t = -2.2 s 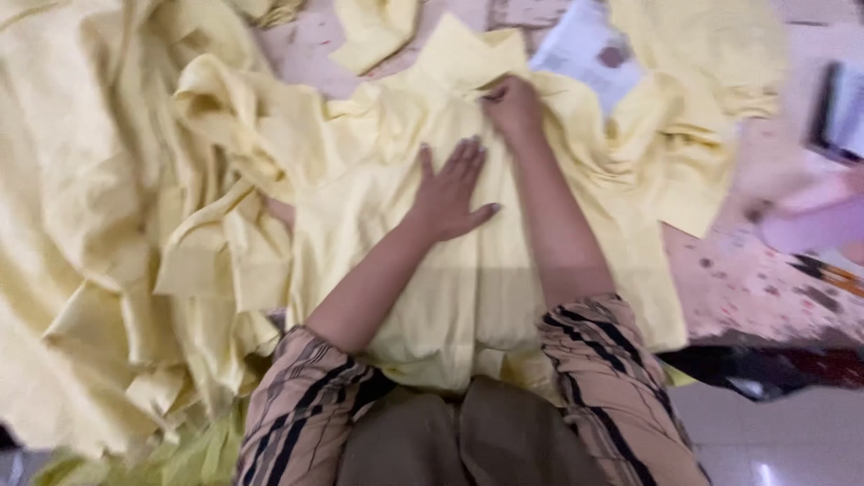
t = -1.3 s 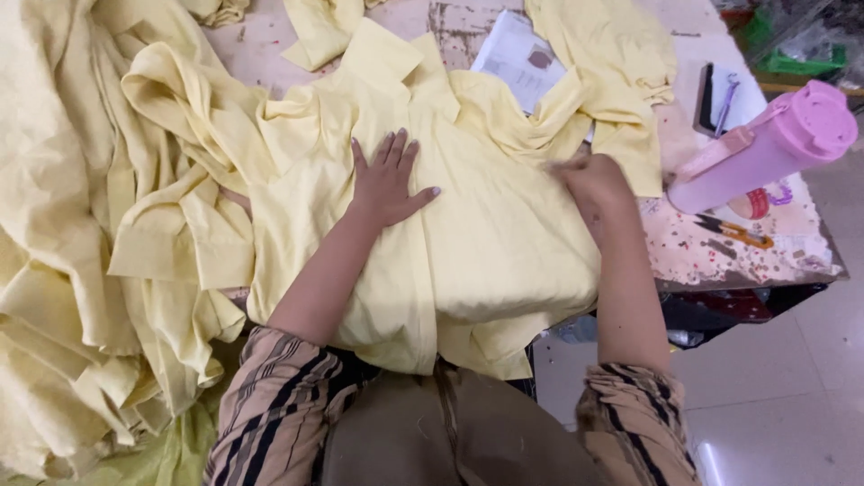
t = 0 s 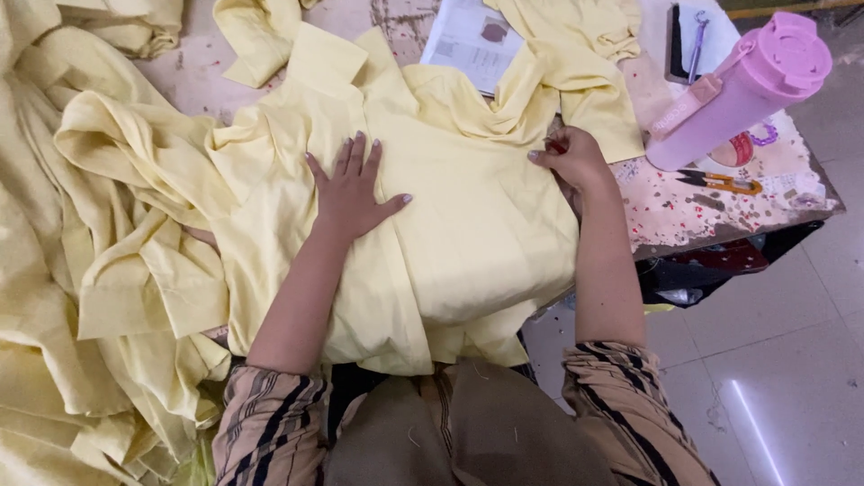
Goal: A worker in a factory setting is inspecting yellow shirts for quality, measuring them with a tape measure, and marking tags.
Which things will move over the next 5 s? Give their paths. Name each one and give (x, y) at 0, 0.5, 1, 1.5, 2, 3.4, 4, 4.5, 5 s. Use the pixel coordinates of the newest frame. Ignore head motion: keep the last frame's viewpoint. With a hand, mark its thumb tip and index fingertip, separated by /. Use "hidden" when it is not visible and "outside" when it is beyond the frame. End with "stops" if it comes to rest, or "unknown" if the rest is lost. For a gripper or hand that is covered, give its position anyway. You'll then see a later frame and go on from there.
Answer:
pale yellow shirt: (398, 229) (399, 219) (402, 230) (372, 188) (380, 181) (374, 185) (383, 204) (378, 214) (378, 205)
multicolored tape measure: (556, 143) (554, 132) (584, 213) (491, 243) hidden hidden (402, 180) (403, 179) (424, 213)
left hand: (408, 197)/(377, 143) (409, 192)/(380, 139) (401, 183)/(368, 132) (423, 251)/(395, 202) (419, 254)/(392, 202) (420, 257)/(397, 202) (183, 217)/(180, 222) (179, 229)/(173, 223) (181, 226)/(165, 226)
right hand: (533, 158)/(544, 145) (529, 157)/(548, 132) (560, 139)/(561, 133) (367, 93)/(367, 96) (373, 81)/(382, 91) (331, 122)/(333, 107) (319, 148)/(323, 136) (325, 153)/(330, 143) (282, 111)/(274, 123)

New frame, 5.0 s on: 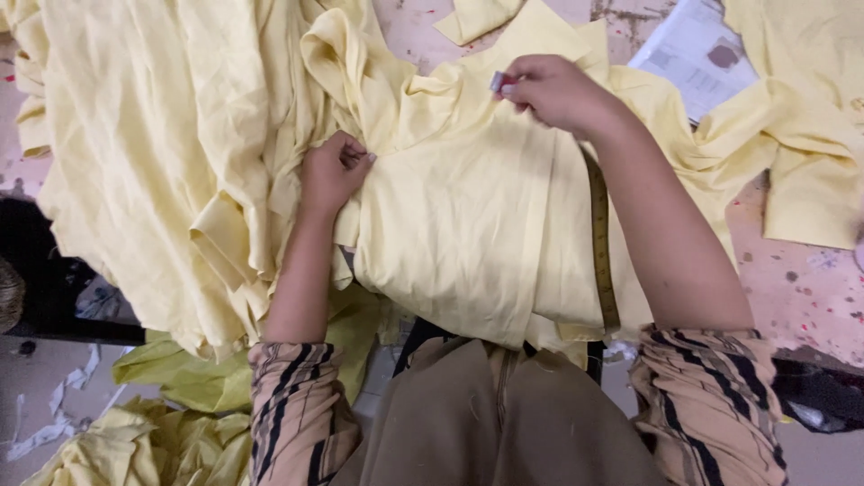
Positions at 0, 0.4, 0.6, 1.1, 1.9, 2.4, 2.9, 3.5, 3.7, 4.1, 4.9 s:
pale yellow shirt: (547, 203) (543, 204) (544, 196) (556, 186) (554, 203) (554, 203) (554, 203) (554, 203) (554, 203) (518, 235) (153, 168)
pale yellow shirt: (810, 47) (810, 47) (810, 47) (810, 47) (810, 47) (810, 47) (810, 47) (810, 47) (810, 47) (810, 47) (855, 24)
multicolored tape measure: (599, 229) (479, 241) (480, 242) (486, 221) (559, 191) (555, 194) (549, 190) (575, 240) (713, 278) (564, 255) (639, 264)
left hand: (371, 157)/(360, 153) (359, 163)/(357, 152) (359, 163)/(358, 154) (369, 161)/(367, 154) (369, 162)/(369, 153) (370, 162)/(368, 155) (370, 163)/(368, 155) (562, 242)/(568, 224) (497, 188)/(474, 149) (466, 189)/(452, 129) (499, 175)/(505, 120)
right hand: (510, 89)/(496, 97) (376, 164)/(372, 154) (388, 168)/(389, 152) (431, 178)/(432, 168) (765, 221)/(773, 217) (760, 224)/(762, 216) (754, 220)/(757, 214) (587, 242)/(578, 231) (707, 176)/(702, 163) (521, 208)/(504, 216) (810, 100)/(815, 94)

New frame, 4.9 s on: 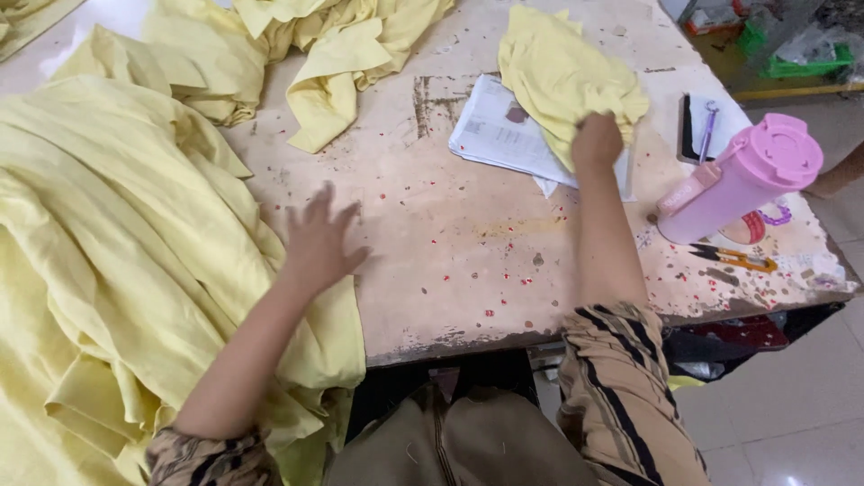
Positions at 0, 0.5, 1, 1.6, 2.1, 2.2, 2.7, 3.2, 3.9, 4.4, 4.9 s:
pale yellow shirt: (567, 84) (437, 225) (411, 252) (387, 262) (353, 229) (345, 231) (375, 231) (369, 209) (390, 267) (314, 223) (395, 231)
multicolored tape measure: (489, 291) (527, 283) (494, 291) (504, 298) (544, 270) (528, 278) (516, 327) (602, 270) (559, 247) (526, 229) (526, 257)
left hand: (364, 251)/(354, 205) (316, 254)/(311, 228) (398, 264)/(385, 204) (343, 238)/(312, 196) (241, 245)/(231, 236) (220, 237)/(212, 218) (308, 237)/(299, 243) (52, 152)/(80, 113) (270, 274)/(281, 277) outside (238, 86)/(234, 67)
right hand: (577, 132)/(579, 128) (455, 266)/(449, 222) (436, 181)/(430, 187) (417, 242)/(413, 209) (527, 152)/(524, 137) (474, 199)/(468, 188) (427, 231)/(407, 231) (567, 124)/(567, 124) (377, 189)/(352, 168) (476, 42)/(451, 20) unknown

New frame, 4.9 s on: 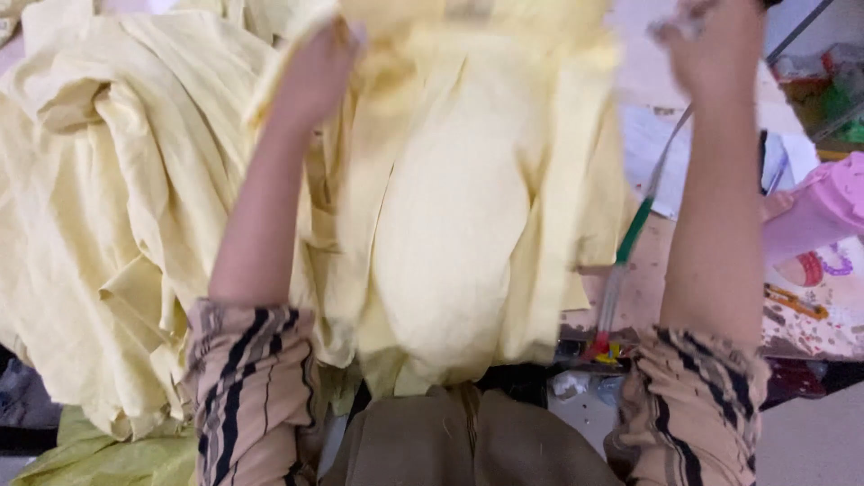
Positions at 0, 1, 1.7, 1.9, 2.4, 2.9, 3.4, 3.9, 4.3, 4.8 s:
pale yellow shirt: (466, 196) (457, 221) (439, 220) (450, 228) (444, 217) (460, 217) (474, 231) (461, 221) (460, 208) (477, 222)
multicolored tape measure: (584, 248) (573, 306) (593, 295) (635, 301) (606, 283) (606, 313) (631, 328) (554, 261) (500, 214) (539, 285)
left hand: (361, 26)/(355, 11) (464, 182)/(456, 169) (437, 188)/(430, 194) (435, 223)/(423, 219) (441, 168)/(441, 146) (438, 231)/(433, 235) (451, 270)/(449, 243) (341, 290)/(335, 289) (413, 325)/(405, 326) (361, 219)/(328, 192)

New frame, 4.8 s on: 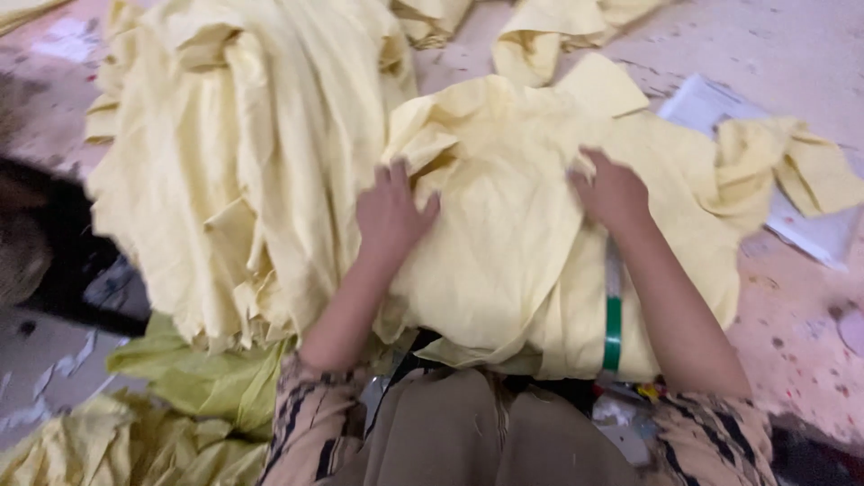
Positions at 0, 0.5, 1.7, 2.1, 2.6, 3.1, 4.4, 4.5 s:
pale yellow shirt: (560, 229) (567, 220) (593, 224) (590, 246) (572, 243) (570, 227) (563, 242) (560, 244)
multicolored tape measure: (613, 311) (615, 311) (634, 348) (656, 355) (662, 357) (617, 270) (759, 408) (760, 409)
left hand: (442, 204)/(415, 170) (381, 57)/(404, 4) (463, 140)/(445, 138) (456, 188)/(429, 167) (508, 255)/(498, 209) (540, 293)/(527, 285) (560, 295)/(547, 296) (560, 300)/(552, 300)
right hand: (576, 168)/(588, 148) (574, 184)/(593, 161) (552, 231)/(550, 199) (616, 264)/(616, 238) (626, 275)/(629, 253) (590, 107)/(594, 108) (777, 341)/(776, 336) (785, 349)/(790, 350)

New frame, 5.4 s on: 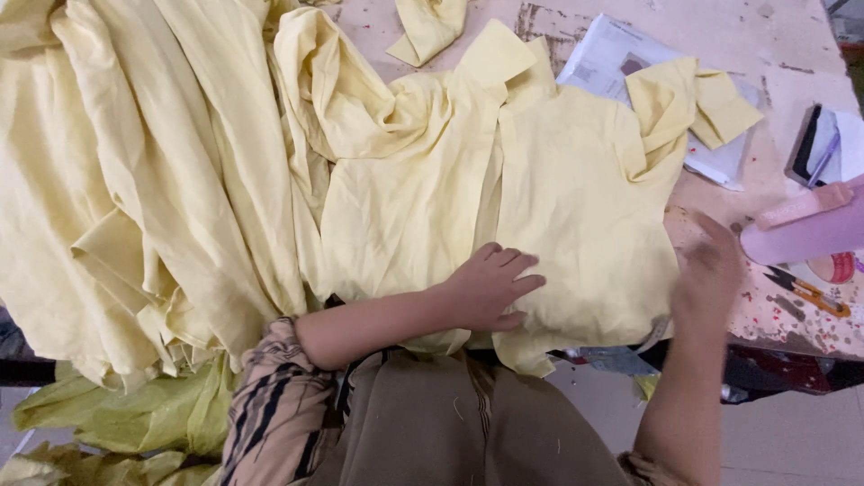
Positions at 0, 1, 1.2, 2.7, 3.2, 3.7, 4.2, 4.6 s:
pale yellow shirt: (499, 209) (500, 201) (497, 201) (515, 198) (519, 201) stops
multicolored tape measure: (656, 331) hidden hidden hidden hidden hidden hidden (596, 189)
left hand: (519, 319)/(534, 286) (501, 332)/(532, 290) (488, 302)/(487, 272) (508, 299)/(516, 284) (514, 298)/(519, 286) (519, 325)/(530, 309) (519, 223)/(521, 184) (516, 223)/(513, 168)
right hand: (699, 244)/(685, 226) (499, 109)/(516, 93) (507, 105)/(518, 100) (511, 95)/(516, 93) (514, 98)/(516, 97) (514, 100)/(514, 102) (512, 100)/(516, 101) (580, 87)/(586, 102)

